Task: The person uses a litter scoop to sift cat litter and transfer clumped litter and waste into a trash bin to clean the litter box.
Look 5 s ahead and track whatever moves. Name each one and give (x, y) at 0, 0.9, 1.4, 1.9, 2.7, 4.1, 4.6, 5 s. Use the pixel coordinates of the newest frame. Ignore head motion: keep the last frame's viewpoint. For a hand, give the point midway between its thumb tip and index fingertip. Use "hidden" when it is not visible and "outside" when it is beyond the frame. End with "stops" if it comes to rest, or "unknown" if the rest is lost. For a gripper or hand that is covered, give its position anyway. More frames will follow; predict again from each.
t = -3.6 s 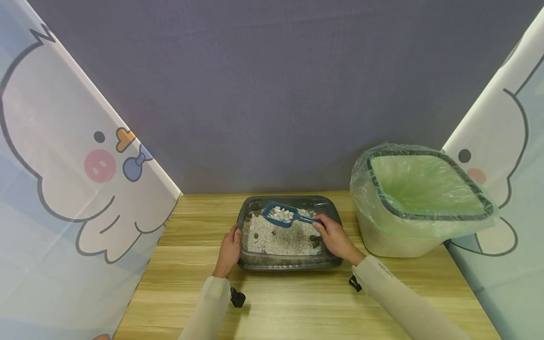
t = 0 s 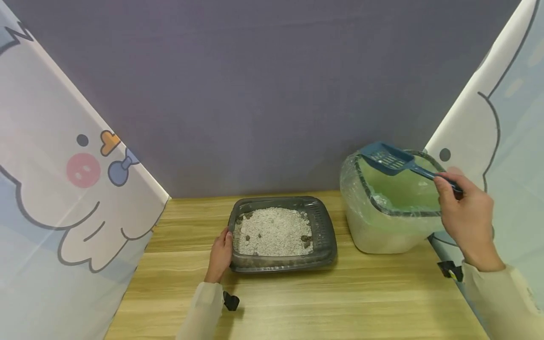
blue litter scoop: (396, 161) (304, 225) (284, 242) (266, 243) (263, 241) (254, 220) (255, 217) (262, 213)
right hand: (444, 176) (316, 225) (296, 244) (279, 253) (275, 254) (270, 224) (279, 226) (291, 227)

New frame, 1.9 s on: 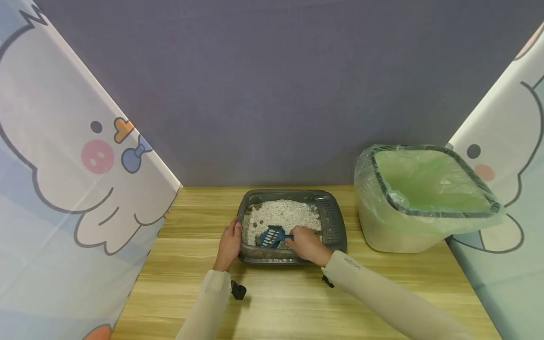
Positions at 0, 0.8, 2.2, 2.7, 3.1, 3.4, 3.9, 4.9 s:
blue litter scoop: (275, 237) (271, 235) (263, 212) (264, 210) (271, 206) (281, 208) (288, 211) (292, 212)
right hand: (287, 247) (283, 248) (278, 218) (287, 220) (300, 222) (311, 227) (317, 230) (319, 228)

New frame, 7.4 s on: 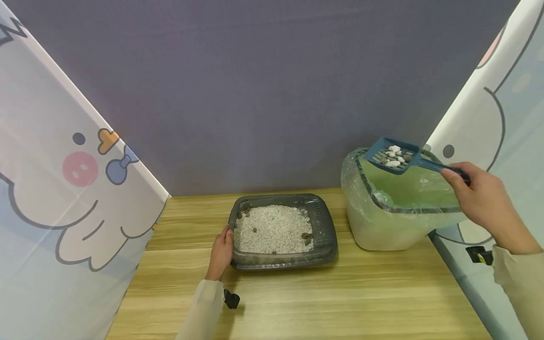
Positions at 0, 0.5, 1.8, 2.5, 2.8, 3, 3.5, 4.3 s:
blue litter scoop: (403, 158) (422, 173) (309, 225) (302, 234) (298, 240) (298, 238) (292, 239) (262, 240)
right hand: (453, 170) (474, 181) (325, 221) (297, 226) (299, 225) (302, 220) (304, 224) (272, 248)

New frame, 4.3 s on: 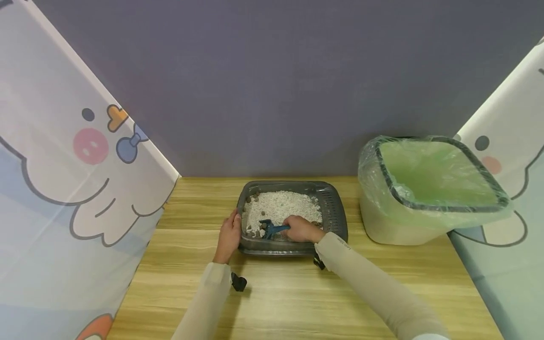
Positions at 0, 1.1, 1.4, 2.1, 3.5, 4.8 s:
blue litter scoop: (269, 229) (268, 211) (277, 206) (283, 201) (285, 205) (287, 204)
right hand: (279, 237) (290, 224) (300, 220) (305, 218) (308, 216) (310, 213)

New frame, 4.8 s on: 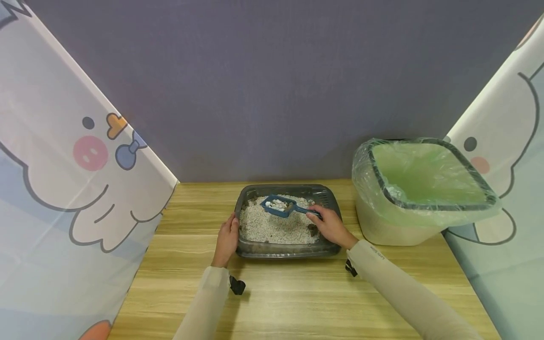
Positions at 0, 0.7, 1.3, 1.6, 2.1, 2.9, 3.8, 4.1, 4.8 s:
blue litter scoop: (284, 206) (284, 204) (291, 194) (298, 183) (372, 156) (444, 166) (310, 203) (295, 210) (276, 204)
right hand: (306, 215) (308, 215) (316, 206) (329, 195) (415, 171) (491, 184) (340, 213) (306, 212) (284, 199)

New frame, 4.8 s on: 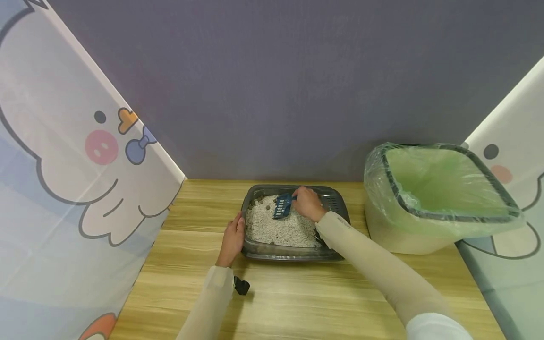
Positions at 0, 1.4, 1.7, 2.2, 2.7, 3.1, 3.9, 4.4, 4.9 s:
blue litter scoop: (284, 205) (269, 218) (277, 211) (286, 204) (292, 196) (296, 198) (296, 201) (299, 200) (309, 185)
right hand: (292, 201) (293, 222) (304, 220) (313, 218) (320, 204) (323, 205) (322, 209) (327, 210) (343, 194)

